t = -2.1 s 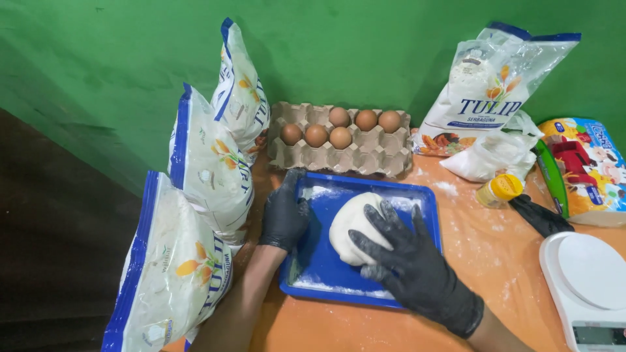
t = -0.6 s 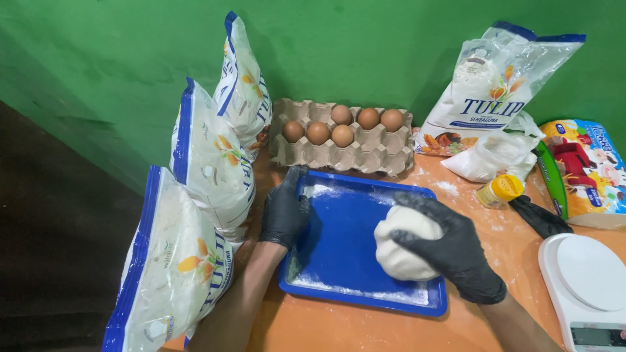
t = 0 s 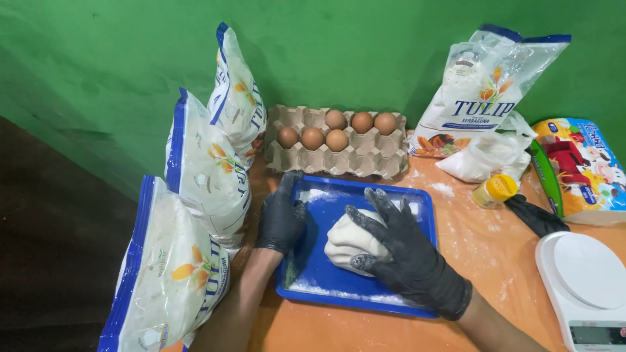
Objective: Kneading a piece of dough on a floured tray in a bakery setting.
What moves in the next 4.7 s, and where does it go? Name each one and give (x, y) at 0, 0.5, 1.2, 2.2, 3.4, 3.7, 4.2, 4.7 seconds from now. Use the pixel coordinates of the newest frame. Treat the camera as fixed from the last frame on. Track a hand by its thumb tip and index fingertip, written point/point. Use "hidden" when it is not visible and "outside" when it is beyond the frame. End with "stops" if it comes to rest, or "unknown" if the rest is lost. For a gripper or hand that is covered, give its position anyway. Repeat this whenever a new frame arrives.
white dough: (360, 242) (369, 246) (377, 251) (377, 259) (368, 245) (363, 219) (378, 271) (362, 212)
left hand: (295, 204)/(298, 174) (299, 201)/(301, 176) (296, 203)/(301, 180) (294, 204)/(300, 173) (299, 201)/(300, 188) (301, 200)/(303, 186) (297, 202)/(299, 194) (298, 202)/(301, 189)
right hand: (353, 261)/(352, 214) (310, 273)/(310, 248) (329, 278)/(337, 231) (352, 262)/(368, 256) (326, 252)/(347, 195) (329, 164)/(354, 125) (324, 343)/(356, 264) (334, 171)/(359, 136)

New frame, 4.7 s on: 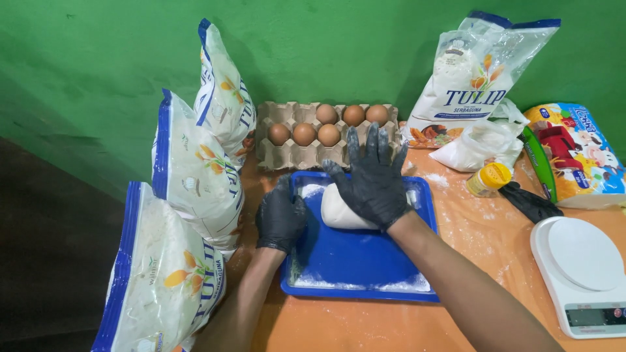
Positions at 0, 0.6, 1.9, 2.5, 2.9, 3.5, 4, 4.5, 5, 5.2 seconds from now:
white dough: (358, 207) (367, 242) (361, 206) (363, 222) (362, 223) (360, 221) (367, 274) (369, 226) (362, 255) (361, 227)
right hand: (328, 167)/(352, 130) (321, 257)/(347, 197) (331, 180)/(360, 146) (324, 227)/(354, 174) (321, 235)/(332, 186) (332, 167)/(351, 127) (323, 308)/(331, 252) (354, 162)/(362, 128) (338, 307)/(359, 239) (350, 215)/(360, 173)

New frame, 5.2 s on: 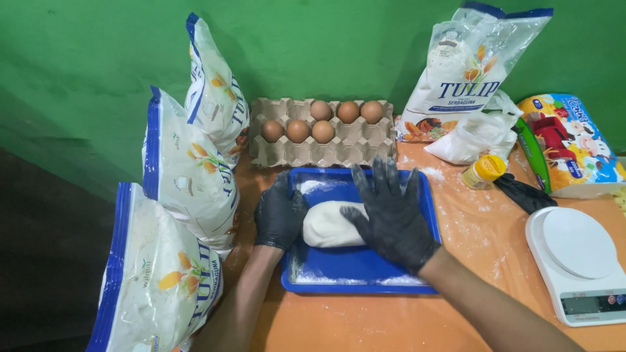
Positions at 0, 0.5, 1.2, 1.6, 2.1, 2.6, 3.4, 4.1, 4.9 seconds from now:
white dough: (357, 225) (362, 251) (363, 234) (367, 230) (364, 245) (367, 211) (361, 254) (362, 254) (368, 258)
right hand: (346, 212)/(355, 170) (314, 323)/(315, 236) (305, 286)/(313, 214) (305, 256)/(319, 198) (308, 340)/(311, 254) (308, 186)/(324, 138) (347, 273)/(352, 211) (339, 258)/(329, 220) (344, 317)/(335, 279)

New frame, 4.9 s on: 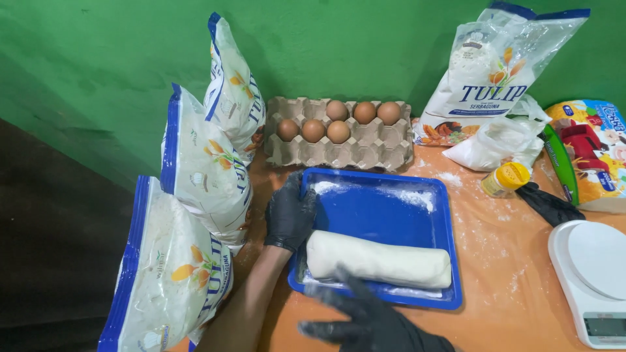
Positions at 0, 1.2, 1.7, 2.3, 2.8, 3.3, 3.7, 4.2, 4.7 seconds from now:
white dough: (378, 261) (378, 257) (384, 260) (376, 246) (377, 247) (376, 238) (380, 253) (385, 241) (379, 248)
left hand: (307, 189)/(308, 179) (356, 275)/(355, 235) (366, 277)/(360, 226) (360, 258)/(362, 219) (372, 277)/(364, 211) (369, 249)/(360, 212) (364, 282)/(360, 220) (365, 262)/(365, 203) (375, 278)/(367, 229)
right hand: (350, 319)/(343, 280) (399, 278)/(392, 229) (400, 291)/(390, 240) (384, 275)/(380, 219) (380, 276)/(380, 221) (389, 255)/(397, 204) (393, 279)/(394, 221) (394, 269)/(408, 217) (374, 272)/(380, 219)

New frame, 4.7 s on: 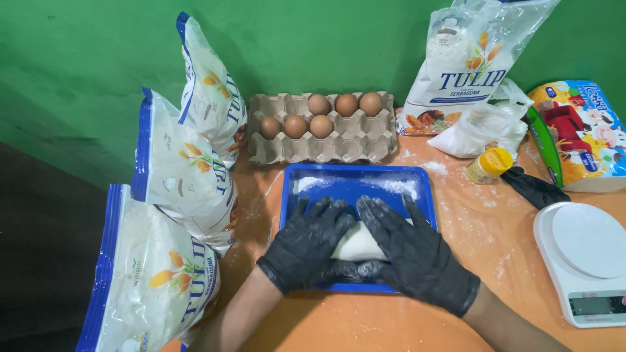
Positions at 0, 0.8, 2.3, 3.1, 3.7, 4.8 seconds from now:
white dough: (359, 242) (364, 224) (375, 195) (370, 208) (368, 195) (368, 233)
left hand: (359, 271)/(350, 223) (375, 246)/(357, 198) (354, 218)/(352, 172) (364, 210)/(349, 185) (356, 219)/(338, 173) (364, 249)/(349, 209)
right hand: (356, 265)/(360, 213) (367, 225)/(366, 190) (395, 209)/(411, 177) (379, 217)/(383, 185) (378, 215)/(391, 175) (386, 255)/(384, 214)

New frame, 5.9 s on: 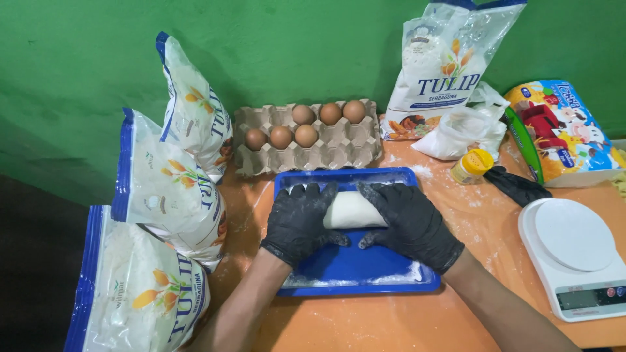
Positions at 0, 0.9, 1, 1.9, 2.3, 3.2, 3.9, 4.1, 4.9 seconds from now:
white dough: (353, 210) (359, 198) (352, 203) (344, 244) (350, 232) (337, 219) (339, 253) (330, 223) (336, 227)
left hand: (349, 237)/(333, 181) (357, 219)/(333, 175) (361, 218)/(337, 174) (358, 277)/(338, 208) (364, 259)/(343, 196) (292, 196)/(280, 171) (279, 204)/(271, 170) (283, 202)/(274, 172) (275, 202)/(280, 188)
right hand: (356, 238)/(366, 188) (408, 208)/(389, 162) (407, 212)/(385, 165) (342, 265)/(350, 219) (353, 239)/(353, 199) (324, 245)/(324, 184) (305, 322)/(309, 248) (303, 230)/(313, 173) (302, 247)/(321, 187)

